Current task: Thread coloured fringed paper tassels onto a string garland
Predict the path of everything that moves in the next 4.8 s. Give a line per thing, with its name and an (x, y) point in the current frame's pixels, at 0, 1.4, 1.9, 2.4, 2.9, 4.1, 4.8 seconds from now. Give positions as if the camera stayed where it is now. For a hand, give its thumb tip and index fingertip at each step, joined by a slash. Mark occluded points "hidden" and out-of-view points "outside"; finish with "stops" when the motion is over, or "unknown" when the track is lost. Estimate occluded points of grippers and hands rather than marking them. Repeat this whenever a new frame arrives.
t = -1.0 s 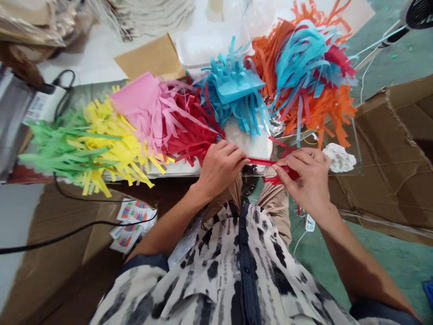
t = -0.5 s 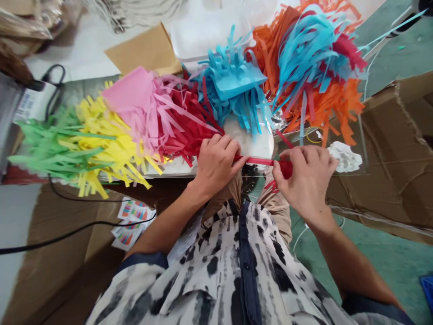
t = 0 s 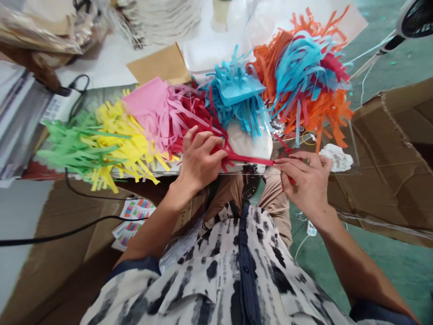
red fringed paper tassel: (252, 160) (257, 160) (263, 174) (249, 196) (230, 182) (209, 166) (206, 156)
left hand: (226, 155)/(231, 158) (249, 163)/(254, 162) (258, 178)/(261, 176) (276, 178)/(267, 176) (248, 147)/(239, 153) (230, 136)/(224, 138) (216, 129)/(215, 127)
right hand: (282, 169)/(274, 167) (271, 168)/(262, 163) (273, 175)/(265, 172) (274, 158)/(274, 161) (244, 134)/(234, 127) (215, 118)/(220, 124) (216, 68)/(216, 66)

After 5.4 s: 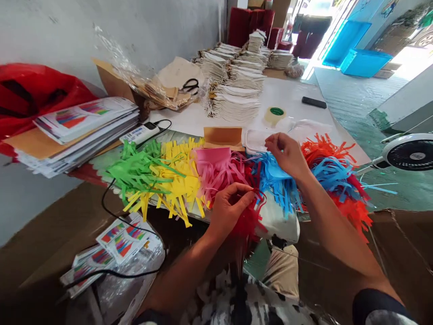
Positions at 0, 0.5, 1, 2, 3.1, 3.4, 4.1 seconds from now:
red fringed paper tassel: (248, 219) (253, 217) (263, 242) (270, 261) (370, 159) (342, 170) (337, 178)
light blue fringed paper tassel: (334, 175) (334, 175) (334, 175) (334, 175) (323, 167) (317, 162) (312, 169)
left hand: (256, 193)/(254, 193) (272, 218)/(273, 219) (289, 250)/(291, 251) (316, 271)/(305, 269) (312, 172)/(311, 171) (311, 163)/(313, 157) (307, 183)/(307, 179)
right hand: (267, 143)/(265, 143) (279, 217)/(276, 212) (297, 250)/(297, 251) (321, 266)/(316, 270) (352, 185)/(339, 173) (323, 189)/(311, 182) (322, 193)/(313, 191)

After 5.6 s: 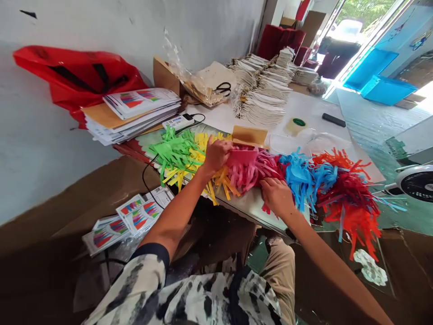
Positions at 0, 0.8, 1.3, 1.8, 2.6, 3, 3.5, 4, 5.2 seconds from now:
pink fringed paper tassel: (244, 157) (249, 159) (254, 161) (251, 162) (247, 164) (246, 164) (258, 157) (357, 159) (300, 233)
left hand: (231, 151)/(236, 153) (244, 157)/(238, 160) (249, 163)/(243, 166) (247, 170)/(242, 171) (238, 167)/(238, 162) (236, 167)/(239, 163) (243, 169)/(239, 166) (264, 146)/(257, 147) (301, 222)/(298, 207)
right hand: (262, 188)/(258, 185) (356, 236)/(363, 236) (370, 264)/(368, 272) (357, 242)/(355, 237) (259, 169)/(256, 172) (256, 165)/(257, 166) (279, 146)/(279, 147) (405, 163)/(410, 165) (326, 237)/(327, 237)

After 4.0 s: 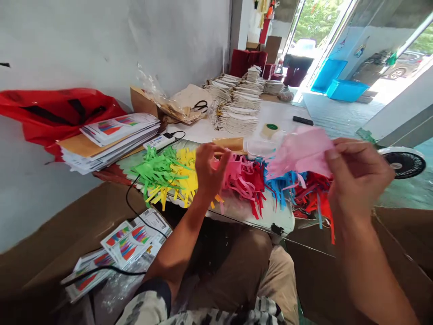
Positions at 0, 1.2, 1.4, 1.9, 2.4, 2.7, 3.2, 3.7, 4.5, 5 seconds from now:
pink fringed paper tassel: (303, 152) (281, 227) (284, 220) (284, 223) (280, 220) (280, 220) (280, 219) (286, 223) (278, 217) (286, 220)
left hand: (230, 152)/(226, 154) (277, 215)/(274, 203) (281, 226)/(281, 205) (279, 233)/(284, 231) (268, 213)/(264, 216) (268, 212)/(263, 215) (271, 210)/(275, 205) (286, 245)/(291, 229) (266, 211)/(263, 210) (283, 224)/(282, 223)
right hand: (328, 149)/(333, 151) (303, 226)/(305, 226) (294, 220)/(295, 213) (295, 243)/(288, 230) (295, 221)/(296, 223) (294, 222)/(297, 226) (293, 220)/(297, 227) (337, 228)/(333, 219) (295, 233)/(293, 227) (292, 230)/(292, 224)

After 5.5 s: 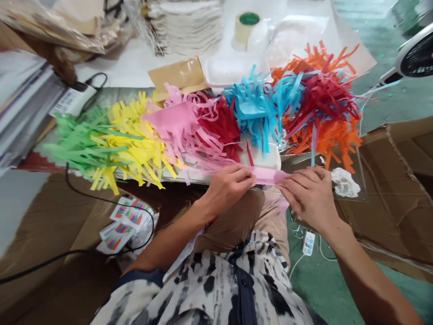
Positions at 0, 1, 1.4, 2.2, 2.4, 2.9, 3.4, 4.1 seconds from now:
left hand: (252, 182)/(254, 181) (251, 172)/(260, 167) (253, 182)/(265, 178) (257, 178)/(260, 178) (258, 175)/(257, 174) (249, 168)/(243, 168) (250, 166)/(252, 164) (260, 172)/(256, 173)
right hand: (280, 186)/(278, 185) (280, 176)/(277, 173) (310, 196)/(300, 186) (274, 180)/(269, 177) (269, 181)/(268, 175) (279, 174)/(282, 177) (279, 173)/(282, 172) (275, 175)/(276, 175)

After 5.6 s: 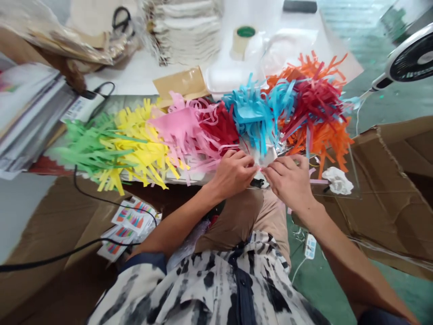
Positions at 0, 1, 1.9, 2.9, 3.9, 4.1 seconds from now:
pink fringed paper tassel: (260, 169) (255, 200) (211, 172) (176, 165) (215, 196) (229, 198)
left hand: (257, 171)/(255, 172) (273, 187)/(262, 181) (219, 150)/(218, 153) (186, 154)/(192, 156) (247, 192)/(246, 194) (258, 194)/(254, 195)
right hand: (265, 170)/(262, 174) (271, 162)/(268, 162) (219, 79)/(223, 86) (195, 150)/(191, 153) (257, 191)/(252, 198) (265, 191)/(259, 197)

